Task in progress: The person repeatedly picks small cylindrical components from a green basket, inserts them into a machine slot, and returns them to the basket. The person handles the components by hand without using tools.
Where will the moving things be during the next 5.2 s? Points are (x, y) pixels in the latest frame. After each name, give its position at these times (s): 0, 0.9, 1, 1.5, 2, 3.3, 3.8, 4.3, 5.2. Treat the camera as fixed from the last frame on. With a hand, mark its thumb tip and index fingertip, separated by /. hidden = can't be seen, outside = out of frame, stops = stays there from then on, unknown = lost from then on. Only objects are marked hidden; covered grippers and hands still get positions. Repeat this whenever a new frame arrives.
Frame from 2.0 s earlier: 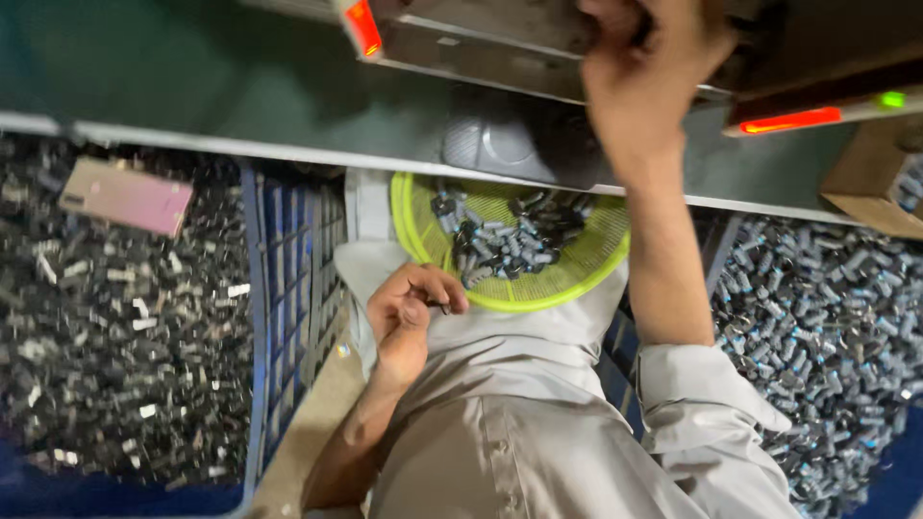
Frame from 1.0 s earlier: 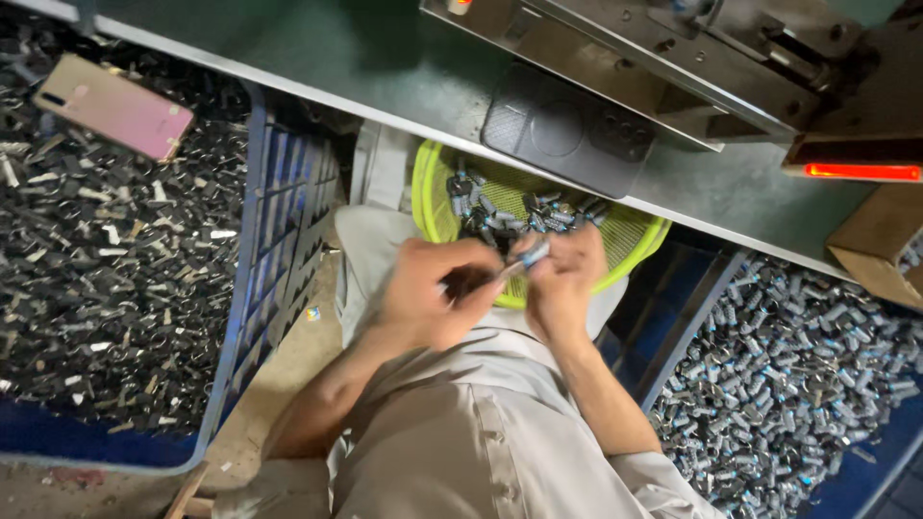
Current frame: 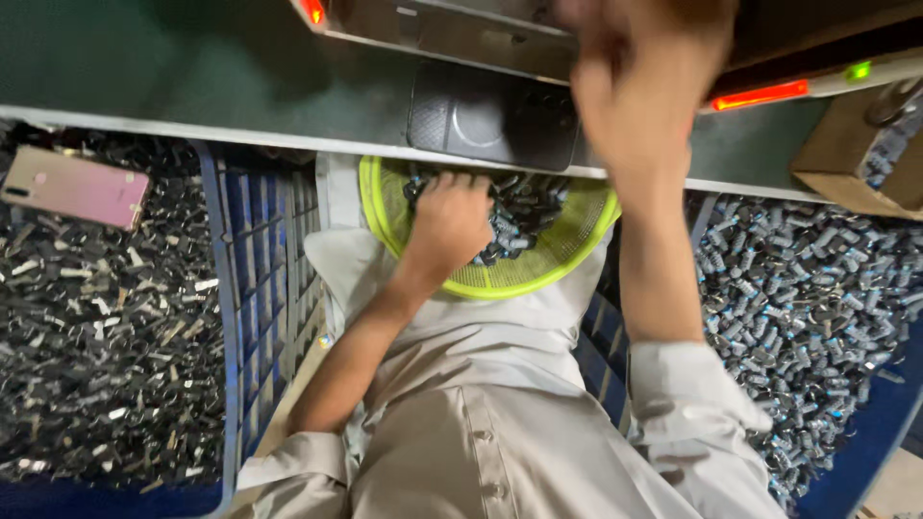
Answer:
small grey cylindrical component: hidden (500, 233) (501, 231) outside outside hidden hidden hidden hidden
small grey cylindrical component: hidden hidden hidden (454, 257) (462, 239) hidden hidden outside hidden
small grey cylindrical component: hidden hidden hidden hidden hidden hidden hidden (473, 220) (494, 276)
left hand: (482, 210)/(479, 202) (467, 252)/(472, 237) (462, 254)/(472, 243) (432, 245)/(446, 246) (440, 256)/(430, 240) unknown
right hand: (598, 24)/outside (509, 240)/(525, 228) (509, 231)/(533, 220) outside (456, 250)/(457, 211) (511, 30)/outside (497, 208)/(493, 202) (493, 241)/(524, 204) (506, 262)/(507, 260)

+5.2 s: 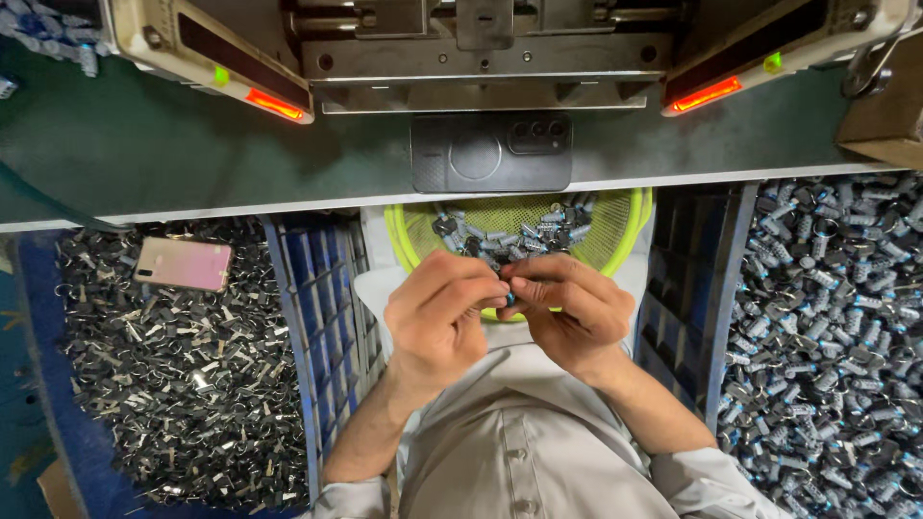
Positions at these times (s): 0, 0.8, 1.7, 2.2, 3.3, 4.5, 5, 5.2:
small grey cylindrical component: (508, 297) (601, 269) hidden hidden hidden hidden hidden hidden
small grey cylindrical component: hidden hidden hidden hidden (519, 276) outside hidden hidden
small grey cylindrical component: hidden hidden hidden hidden hidden (460, 287) (500, 262) (485, 270)
left hand: (483, 284)/(495, 282) (503, 345)/(509, 339) (477, 273)/(474, 236) (483, 277)/(485, 256) (478, 311)/(480, 295) (448, 308)/(456, 313) (472, 289)/(461, 274) (454, 307)/(453, 294)
right hand: (523, 281)/(519, 280) (600, 266)/(613, 263) unknown

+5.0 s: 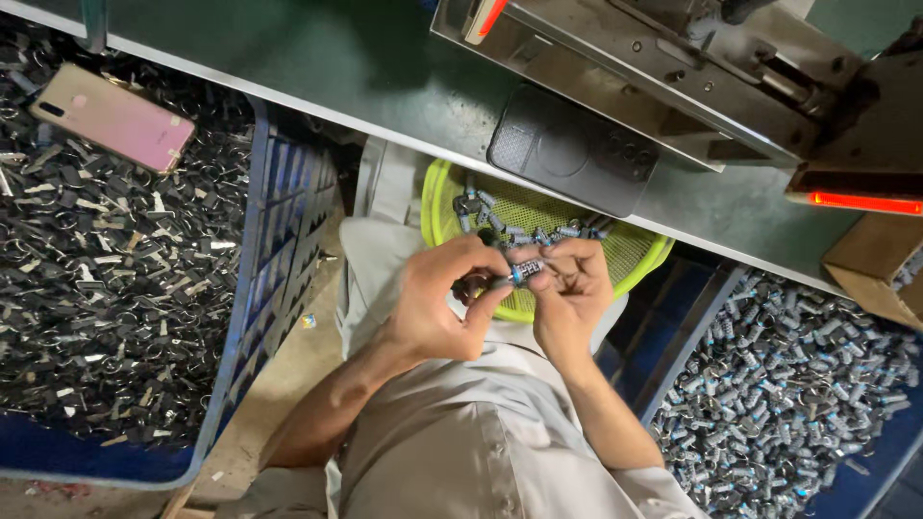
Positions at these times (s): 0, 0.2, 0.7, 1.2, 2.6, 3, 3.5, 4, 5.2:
small grey cylindrical component: (526, 268) (508, 271) hidden hidden hidden hidden hidden hidden hidden
small grey cylindrical component: hidden hidden hidden hidden (555, 279) (627, 212) hidden hidden hidden
small grey cylindrical component: hidden hidden hidden hidden hidden hidden (445, 297) (528, 270) hidden
left hand: (497, 287)/(496, 270) (473, 299)/(486, 289) (478, 268)/(488, 250) (518, 264)/(529, 258) (523, 297)/(518, 284) (480, 269)/(482, 265) (418, 286)/(455, 287) (510, 278)/(509, 268) (517, 204)/(521, 202)
right hand: (531, 276)/(553, 257) (514, 278)/(532, 260) (698, 84)/(738, 72) unknown

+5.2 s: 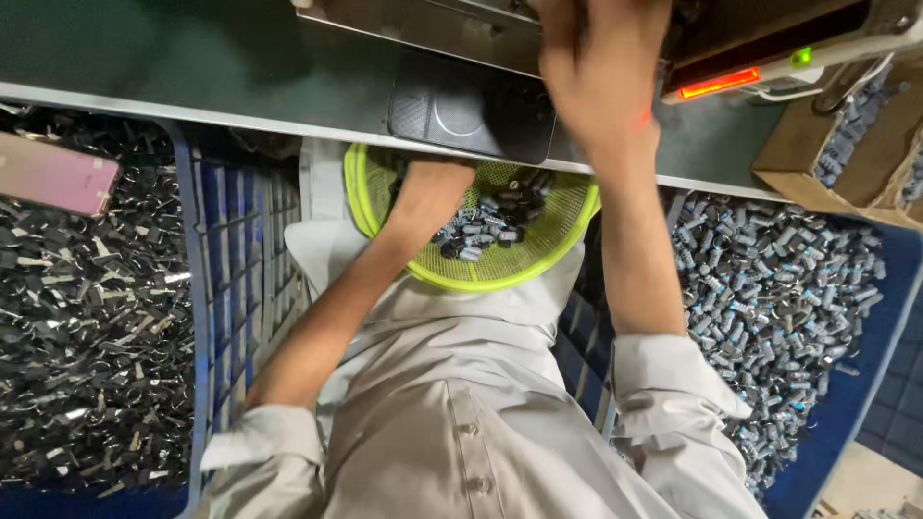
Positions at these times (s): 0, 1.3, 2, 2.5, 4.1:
left hand: (458, 180)/(463, 178) (479, 245)/(473, 238) (385, 229)/(403, 248) (407, 251)/(409, 252) (382, 261)/(384, 299)
right hand: (562, 15)/(563, 13) (492, 252)/(528, 246) outside/(582, 14) (593, 39)/(589, 12) (606, 8)/outside

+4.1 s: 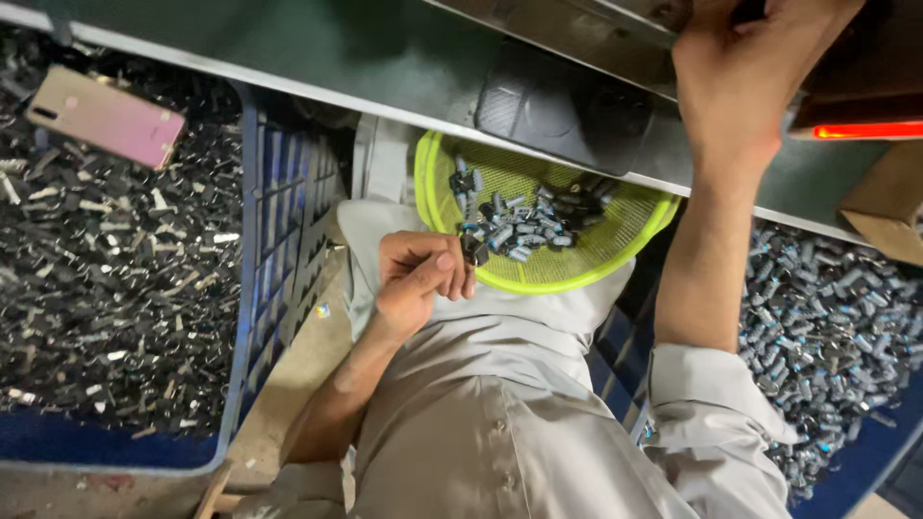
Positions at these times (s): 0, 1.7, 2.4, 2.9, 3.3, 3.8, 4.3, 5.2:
small grey cylindrical component: hidden hidden (521, 252) (727, 75) hidden hidden hidden hidden
small grey cylindrical component: hidden hidden hidden hidden hidden (525, 246) (552, 240) (512, 239)
left hand: (444, 255)/(437, 291) (439, 263)/(440, 286) (496, 262)/(490, 252) (428, 230)/(462, 219) (525, 175)/(520, 166) (517, 258)/(517, 237) (530, 250)/(524, 234) (485, 247)/(453, 258)
right hand: (729, 19)/outside (691, 90)/(704, 81) (523, 250)/(558, 240) (644, 86)/(690, 86) unknown

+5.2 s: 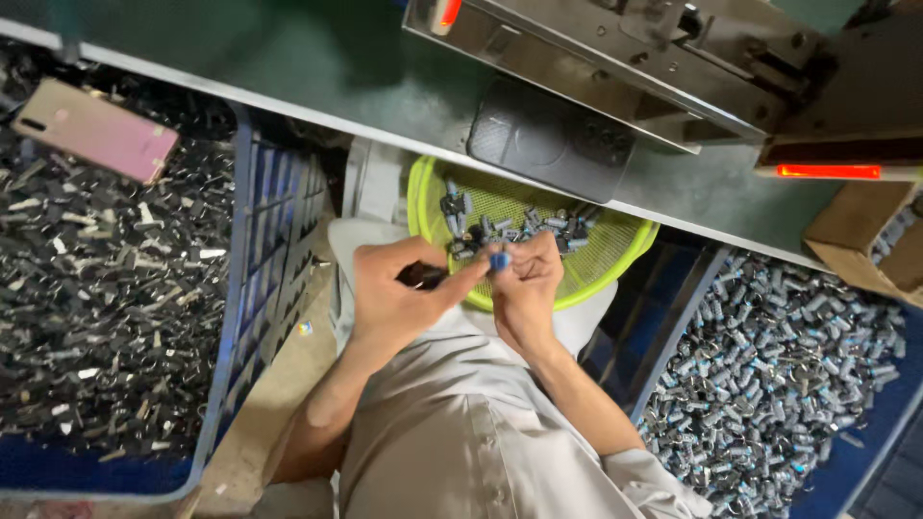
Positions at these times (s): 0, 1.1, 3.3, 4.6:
small grey cylindrical component: (499, 261) outside hidden hidden
left hand: (474, 270)/(443, 279) (463, 270)/(460, 274) (524, 254)/(536, 244) (496, 293)/(518, 284)
right hand: (498, 256)/(519, 250) outside (652, 126)/(659, 124) (520, 280)/(544, 272)

